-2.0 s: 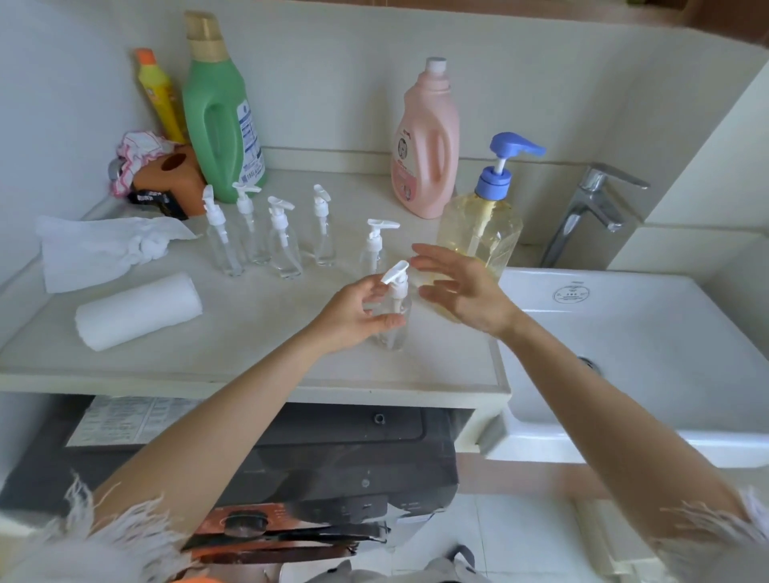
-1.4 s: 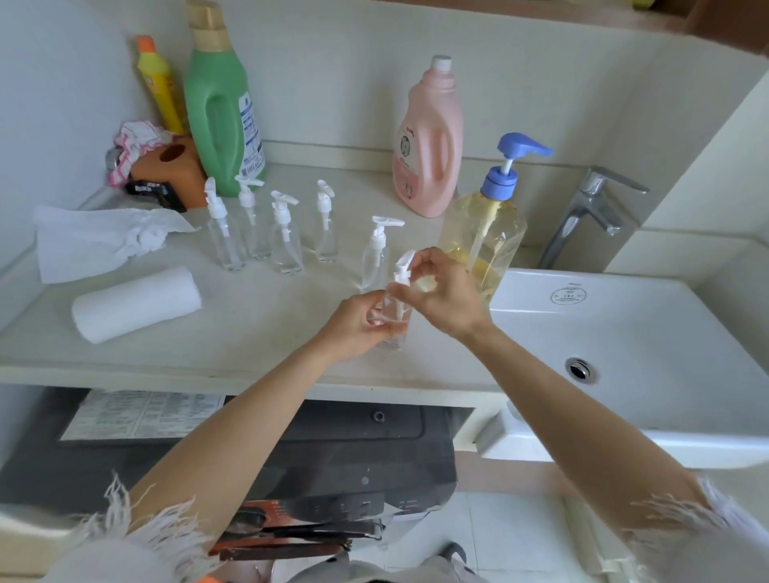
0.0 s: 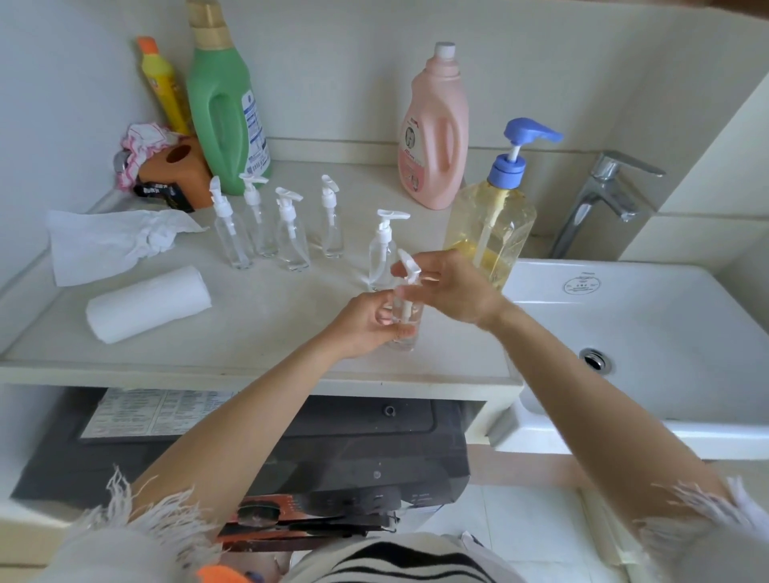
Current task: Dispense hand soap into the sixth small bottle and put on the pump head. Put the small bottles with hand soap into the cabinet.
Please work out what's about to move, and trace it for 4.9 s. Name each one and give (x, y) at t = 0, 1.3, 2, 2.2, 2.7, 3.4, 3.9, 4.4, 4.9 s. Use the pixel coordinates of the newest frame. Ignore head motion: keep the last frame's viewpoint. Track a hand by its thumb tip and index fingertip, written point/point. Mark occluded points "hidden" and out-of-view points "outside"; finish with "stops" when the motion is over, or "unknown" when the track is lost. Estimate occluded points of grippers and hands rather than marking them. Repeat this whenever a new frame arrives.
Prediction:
small clear pump bottle: (407, 305) (342, 269) (342, 275) (342, 275) (342, 275) (342, 275) (342, 275) (345, 274) (420, 122)
small clear pump bottle: (382, 250) (382, 250) (382, 250) (382, 250) (382, 250) (382, 250) (382, 250) (372, 265) (454, 109)
large yellow soap bottle with blue pump: (490, 228) (490, 228) (442, 197) (404, 164) (376, 130) stops
left hand: (417, 331)/(416, 307) (362, 295)/(327, 261) (444, 155)/(443, 148) (403, 135)/(401, 120) (378, 102)/(363, 96) (365, 83)/(369, 74) (298, 261)/(310, 238) (355, 304)/(341, 288) (433, 158)/(427, 132)
right hand: (397, 294)/(397, 285) (469, 258)/(482, 256) (438, 230)/(458, 194) (404, 196)/(412, 164) (391, 155)/(402, 129) (411, 160)/(389, 150) (394, 273)/(377, 243) (373, 292)/(373, 270) (443, 145)/(438, 116)

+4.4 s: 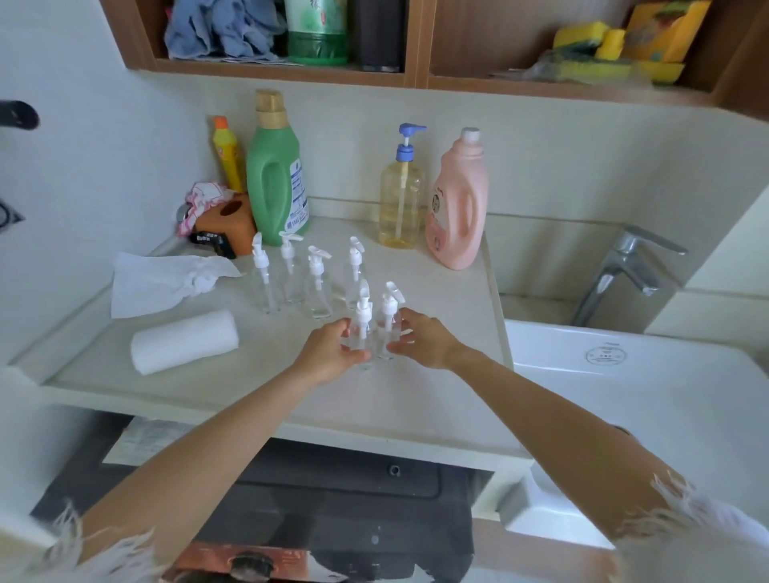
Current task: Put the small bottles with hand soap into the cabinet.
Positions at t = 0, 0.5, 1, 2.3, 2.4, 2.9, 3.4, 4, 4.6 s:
small clear pump bottle: (363, 328) (439, 200) outside (446, 27) (455, 18) (449, 29) stops
small clear pump bottle: (388, 322) (470, 191) outside (463, 18) hidden hidden hidden hidden hidden
small clear pump bottle: (317, 284) (317, 284) (317, 284) (317, 284) (317, 284) (317, 284) (317, 284) (343, 277) outside
small clear pump bottle: (354, 269) (354, 269) (354, 269) (354, 269) (354, 269) (354, 269) (356, 276) (369, 280) outside
left hand: (369, 357)/(358, 340) (450, 230)/(446, 208) (505, 1)/(476, 8) (455, 46)/(451, 31) (463, 37)/(456, 20) (351, 181)/(335, 168) (317, 299)/(298, 282) (357, 292)/(343, 286) (489, 22)/(475, 19)
right hand: (388, 347)/(390, 326) (460, 219)/(457, 194) (489, 13)/(483, 2) (465, 29)/(454, 15) (477, 23)/outside (397, 198)/(389, 172) (350, 299)/(346, 273) (363, 308)/(359, 288) (497, 25)/outside

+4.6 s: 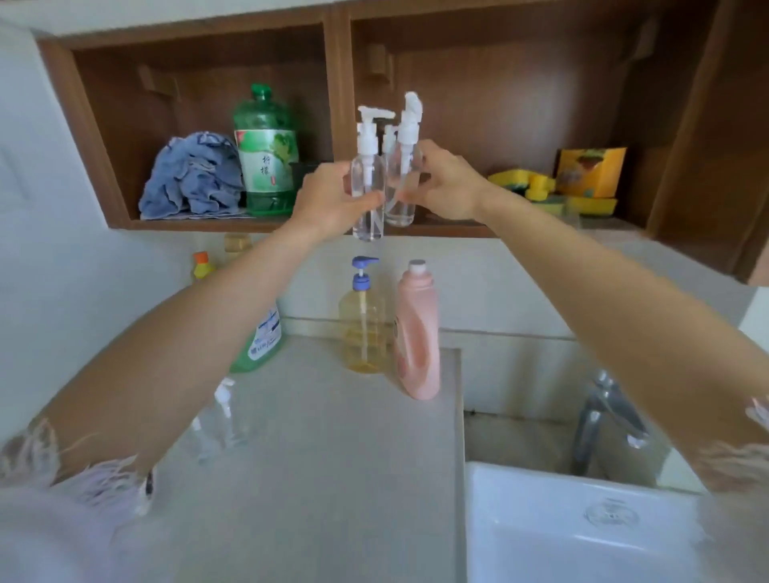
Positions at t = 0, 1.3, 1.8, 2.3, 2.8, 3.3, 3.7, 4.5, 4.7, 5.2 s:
small clear pump bottle: (404, 165) (393, 172) (386, 160) stops
small clear pump bottle: (202, 438) (202, 438) (202, 438) (202, 438) (193, 422) (244, 439) (366, 265) (415, 175) (413, 174) (409, 171)
small clear pump bottle: (227, 414) (227, 414) (227, 414) (227, 414) (222, 417) (276, 434) (400, 241) (428, 170) (422, 170) (416, 169)
left hand: (384, 194)/(375, 190) (392, 197)/(369, 169) (376, 209)/(357, 187) (181, 364)/(177, 357) (204, 443)/(198, 419) (253, 459)/(255, 444) (387, 276)/(377, 264) (427, 178)/(409, 180) (420, 190)/(396, 166) (397, 189)/(406, 175)
right hand: (396, 194)/(396, 162) (396, 194)/(399, 190) (404, 188)/(395, 187) (250, 402)/(261, 379) (225, 435)/(235, 401) (266, 452)/(282, 415) (387, 263)/(390, 248) (417, 180)/(425, 181) (418, 192)/(426, 179) (427, 188)/(427, 180)

